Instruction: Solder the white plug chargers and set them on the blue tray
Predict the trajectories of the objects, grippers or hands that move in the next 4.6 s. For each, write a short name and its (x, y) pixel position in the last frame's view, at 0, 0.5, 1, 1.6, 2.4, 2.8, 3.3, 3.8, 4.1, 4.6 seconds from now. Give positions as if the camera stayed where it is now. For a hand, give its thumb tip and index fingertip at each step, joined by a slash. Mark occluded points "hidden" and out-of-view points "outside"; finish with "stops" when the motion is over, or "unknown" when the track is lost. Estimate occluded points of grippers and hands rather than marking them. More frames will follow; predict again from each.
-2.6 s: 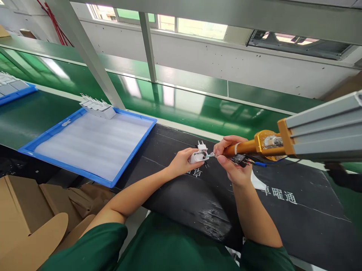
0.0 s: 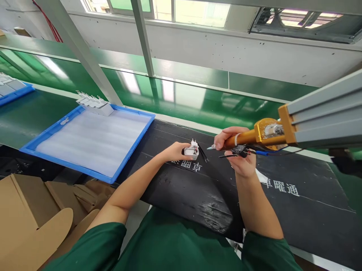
gold and silver soldering tool: (269, 132) (272, 125) (273, 123) (272, 123) (266, 123) (265, 120) (273, 119) (270, 120) (267, 120) (262, 120)
left hand: (194, 160)/(193, 151) (196, 157)/(195, 149) (191, 158)/(188, 152) (191, 152)/(197, 140) (196, 159)/(193, 151) (191, 158)/(192, 149) (192, 154)/(196, 141) (192, 153)/(190, 148) (194, 153)/(194, 147) (193, 153)/(190, 149)
right hand: (225, 155)/(227, 133) (225, 147)/(230, 126) (227, 143)/(233, 124) (227, 144)/(232, 123) (227, 142)/(234, 123) (229, 140)/(235, 121) (229, 140)/(234, 122) stops

